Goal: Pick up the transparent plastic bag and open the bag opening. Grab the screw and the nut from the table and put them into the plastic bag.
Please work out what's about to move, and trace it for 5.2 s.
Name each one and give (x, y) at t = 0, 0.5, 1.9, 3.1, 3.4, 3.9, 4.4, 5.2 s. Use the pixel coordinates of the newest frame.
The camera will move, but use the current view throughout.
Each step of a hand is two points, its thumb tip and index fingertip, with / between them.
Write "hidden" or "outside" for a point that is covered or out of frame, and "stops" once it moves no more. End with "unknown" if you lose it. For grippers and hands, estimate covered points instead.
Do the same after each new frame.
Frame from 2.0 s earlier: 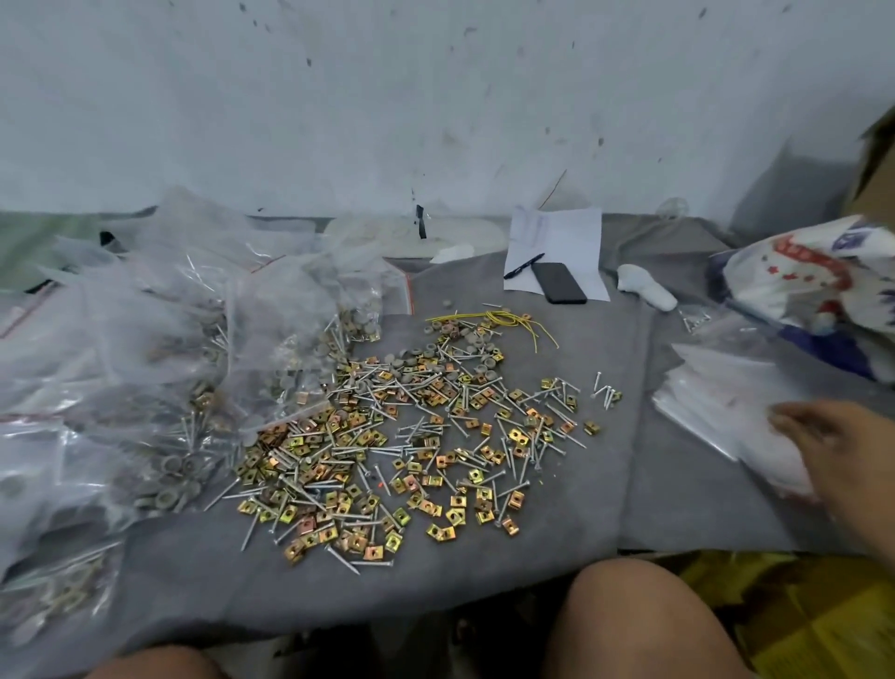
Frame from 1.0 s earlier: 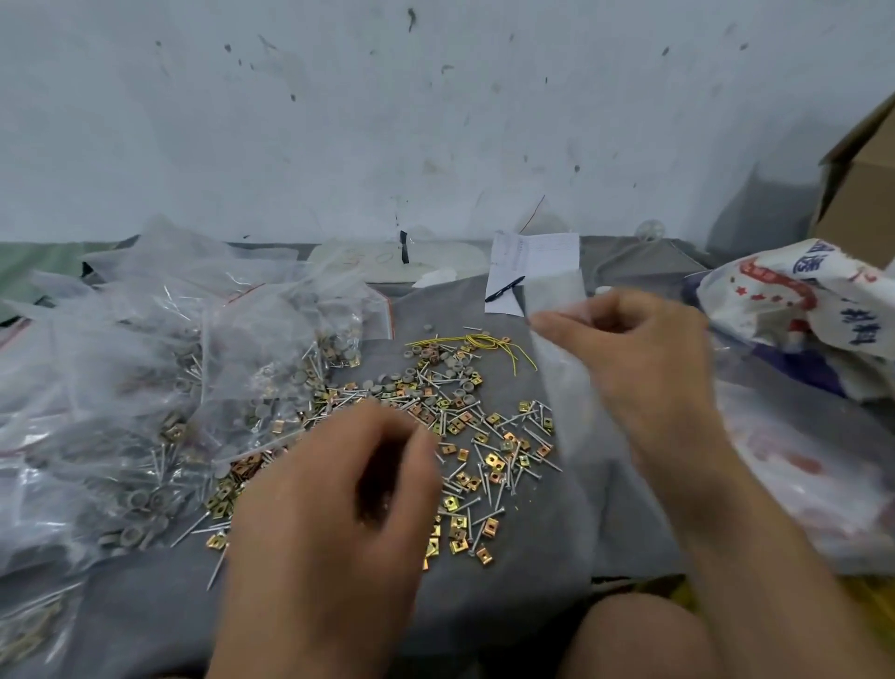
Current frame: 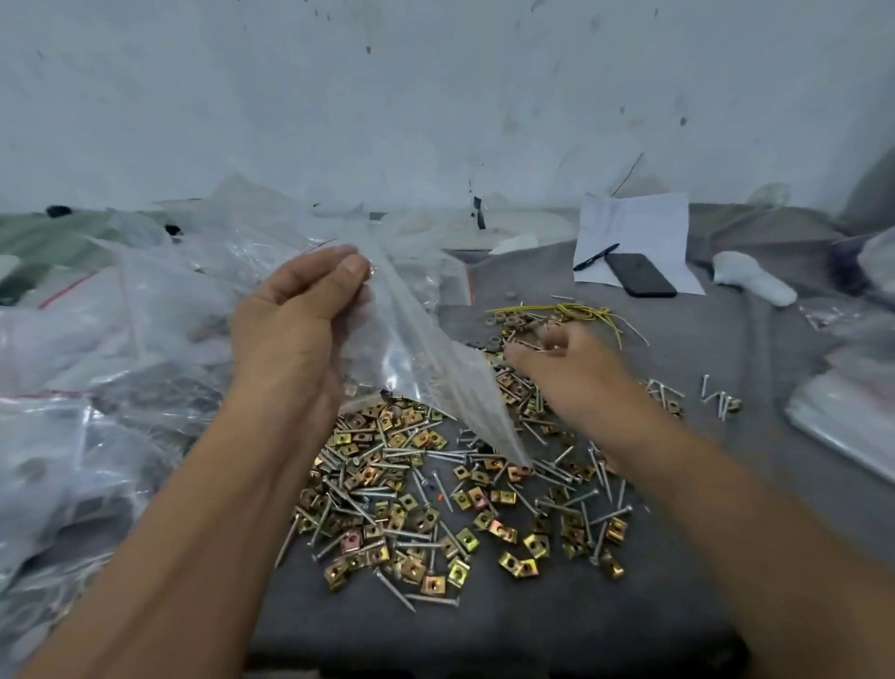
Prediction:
transparent plastic bag: (415, 350) (326, 295) (450, 271) (542, 333) (526, 346) (507, 361) (495, 374) (480, 368)
left hand: (367, 271)/(352, 260) (263, 214)/(288, 196) (450, 296)/(460, 309) (484, 304)/(492, 295) (474, 263)/(467, 243) (445, 447)/(461, 433) (448, 439)/(448, 437) (430, 337)/(436, 340)
right hand: (504, 339)/(528, 339) (399, 364)/(374, 383) (439, 348)/(454, 351) (547, 317)/(580, 275) (565, 288)/(564, 343) (557, 374)/(578, 367) (554, 335)/(570, 320) (498, 474)/(484, 459)

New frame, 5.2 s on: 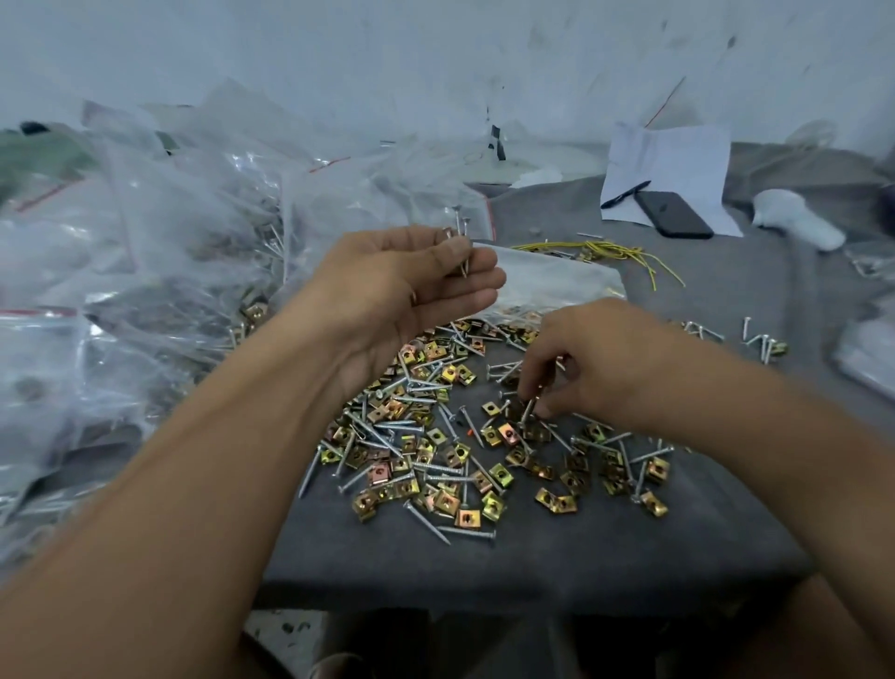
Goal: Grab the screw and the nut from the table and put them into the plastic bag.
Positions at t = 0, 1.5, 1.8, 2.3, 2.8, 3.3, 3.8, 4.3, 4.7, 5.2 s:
transparent plastic bag: (550, 284) (550, 284) (550, 284) (550, 284) (550, 284) (550, 284) (530, 273) (524, 248) (524, 272) (537, 288)
bunch of silver screws: (460, 242) (459, 229) (458, 230) (512, 246) (508, 243) (465, 268) (426, 291) (500, 289) (478, 293) (547, 284)
left hand: (465, 257)/(472, 261) (467, 234)/(477, 235) (467, 233)/(476, 235) (502, 261)/(514, 260) (510, 259)/(533, 259) (449, 284)/(466, 268) (434, 288)/(447, 270) (512, 275)/(545, 277) (495, 280)/(516, 277) (486, 282)/(503, 258)
right hand: (529, 409)/(515, 394) (502, 334)/(504, 336) (494, 351)/(502, 356) (539, 246)/(528, 252) (523, 259)/(544, 239) (451, 293)/(452, 266) (563, 280)/(562, 283) (543, 267)/(552, 250) (527, 267)/(549, 247) (552, 243)/(575, 230)

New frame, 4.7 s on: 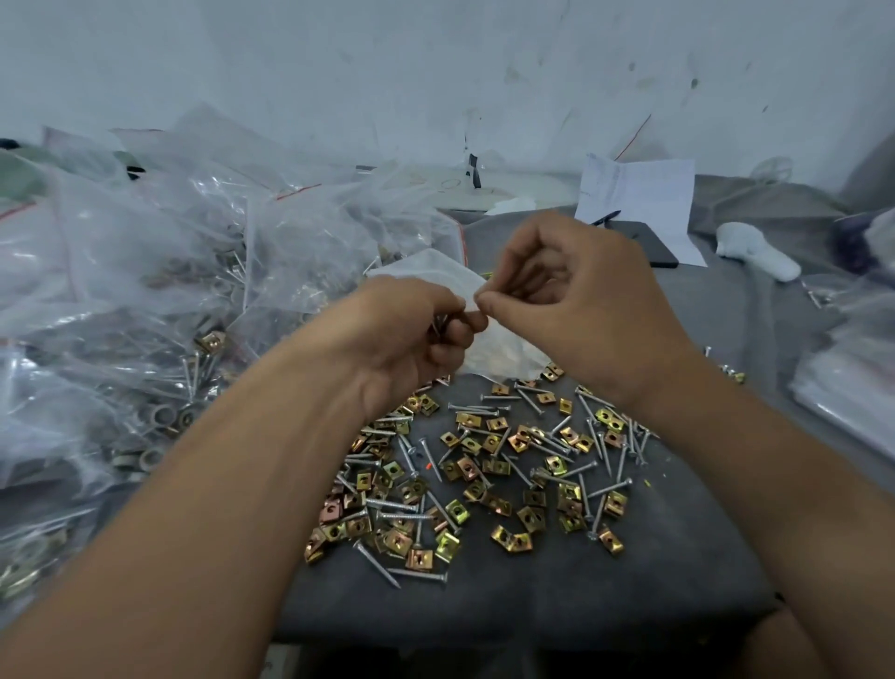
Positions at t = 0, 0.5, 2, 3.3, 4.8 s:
transparent plastic bag: (473, 311) (486, 327) (509, 336) (496, 309) (496, 309)
bunch of silver screws: (439, 325) (506, 318) hidden hidden hidden
bunch of brass clip nuts: hidden hidden hidden (512, 278) (495, 256)
left hand: (457, 312)/(476, 310) (447, 314)/(465, 290) (484, 404)/(484, 379) (495, 295)/(483, 263) (488, 276)/(478, 259)
right hand: (484, 301)/(505, 283) (509, 278)/(531, 266) (530, 313)/(540, 319) (525, 293)/(534, 280) (513, 275)/(523, 257)

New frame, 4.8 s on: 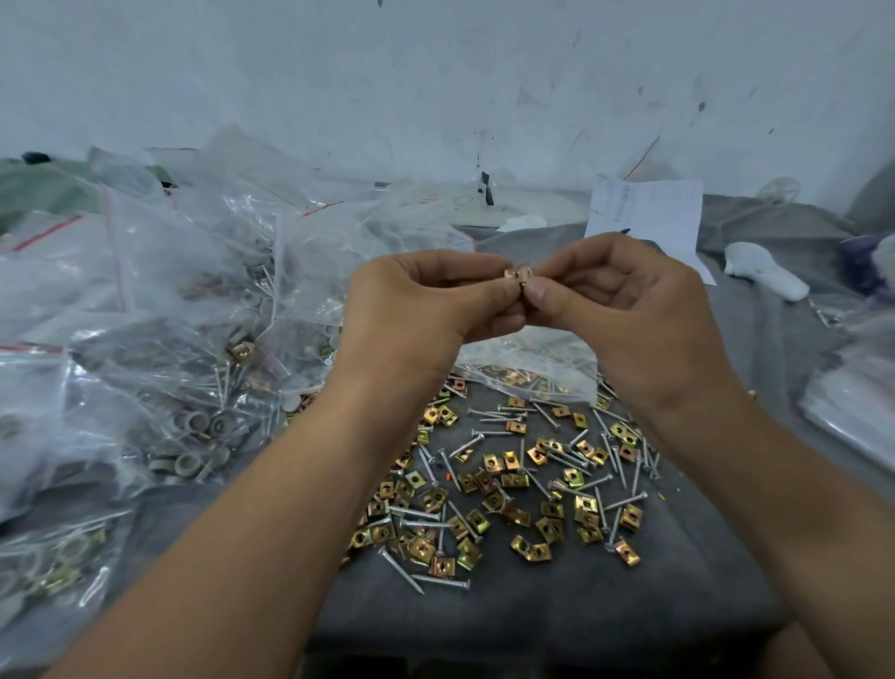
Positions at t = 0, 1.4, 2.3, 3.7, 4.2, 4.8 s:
bunch of brass clip nuts: (519, 276) (437, 355) (410, 349) (417, 350) (474, 351) (524, 334)
left hand: (512, 294)/(502, 278) (445, 345)/(478, 334) (404, 320)/(462, 316) (430, 328)/(464, 325) (509, 326)/(520, 349) (514, 326)/(521, 361)
right hand: (535, 293)/(545, 276) (527, 388)/(527, 386) (528, 428)/(533, 399) (517, 404)/(516, 387) (517, 337)/(518, 333) (525, 327)/(520, 338)

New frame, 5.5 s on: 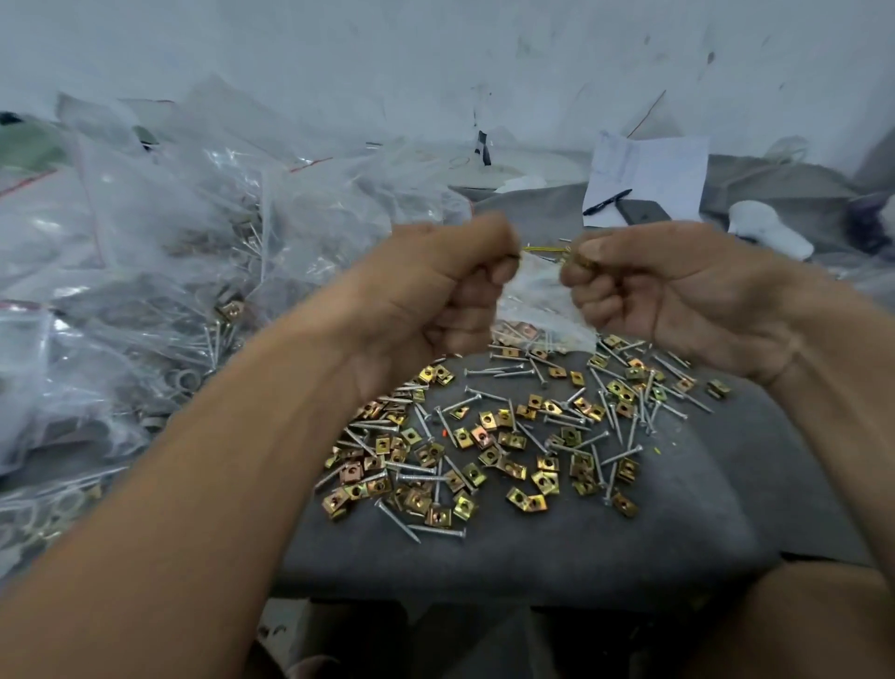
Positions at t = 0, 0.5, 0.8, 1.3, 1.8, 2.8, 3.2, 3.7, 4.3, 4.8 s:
transparent plastic bag: (538, 301) (538, 301) (538, 301) (538, 301) (538, 301) (538, 301) (538, 301) (538, 301) (538, 301) (484, 271)
bunch of brass clip nuts: (505, 292) (493, 295) (415, 294) (365, 308) (379, 299) (393, 316) (388, 315) (442, 336) (410, 332) (456, 313)
left hand: (517, 255)/(490, 278) (506, 286)/(502, 302) (443, 281)/(434, 273) (371, 289)/(371, 265) (404, 285)/(408, 269) (408, 312)/(430, 271) (410, 296)/(429, 263) (457, 308)/(488, 300) (430, 320)/(437, 305) (467, 301)/(495, 293)
right hand: (581, 255)/(579, 260) (501, 280)/(506, 272) (508, 264)/(495, 283) (496, 435)/(501, 414) (502, 330)/(510, 312) (489, 433)/(484, 411) (491, 392)/(487, 376) (509, 287)/(507, 287) (500, 341)/(508, 303) (516, 299)/(508, 290)

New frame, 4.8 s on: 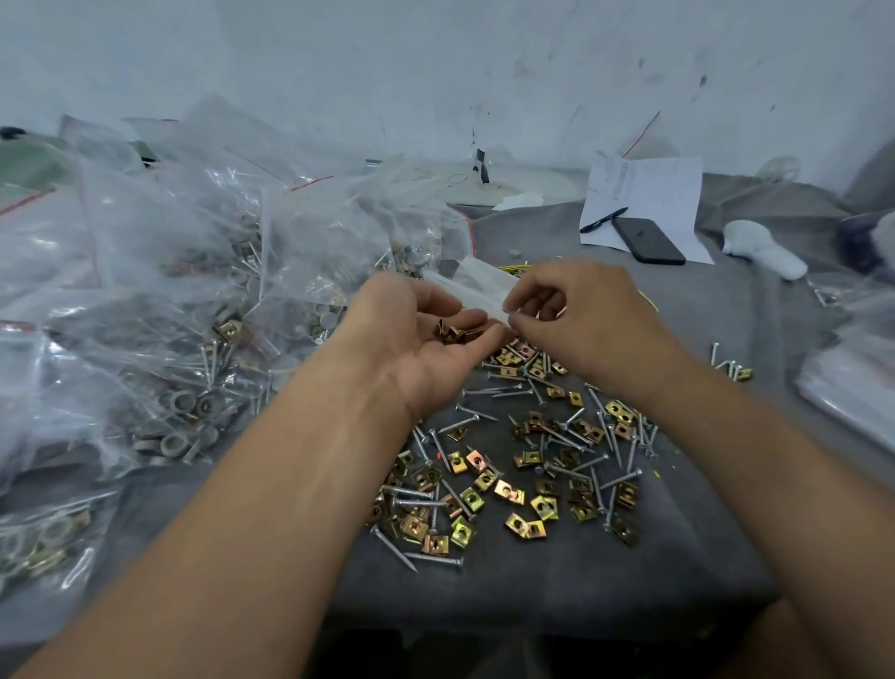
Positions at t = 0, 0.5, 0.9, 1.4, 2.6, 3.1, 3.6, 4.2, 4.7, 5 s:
transparent plastic bag: (482, 294) (481, 293) (500, 318) (525, 300) (592, 299) (626, 338) (619, 356) stops
bunch of brass clip nuts: (454, 333) (455, 326) (474, 303) (514, 320) hidden hidden hidden hidden hidden hidden
small grey plastic caps: hidden hidden hidden hidden hidden hidden hidden (409, 328) (377, 302) (409, 285)
left hand: (465, 322)/(493, 313) (458, 315)/(473, 308) (440, 225)/(507, 276) (440, 202)/(491, 261) (396, 291)/(402, 311) (481, 304)/(463, 289) (461, 244)/(459, 243) (422, 300)/(430, 284) (386, 281)/(395, 263) (416, 281)/(450, 275)
right hand: (514, 319)/(507, 310) (508, 320)/(500, 300) (489, 304)/(488, 281) (535, 276)/(534, 258) (638, 275)/(622, 273) (676, 270)/(664, 275) (583, 263)/(565, 274) (499, 297)/(489, 299) (500, 263)/(495, 265) (430, 272)/(412, 268)

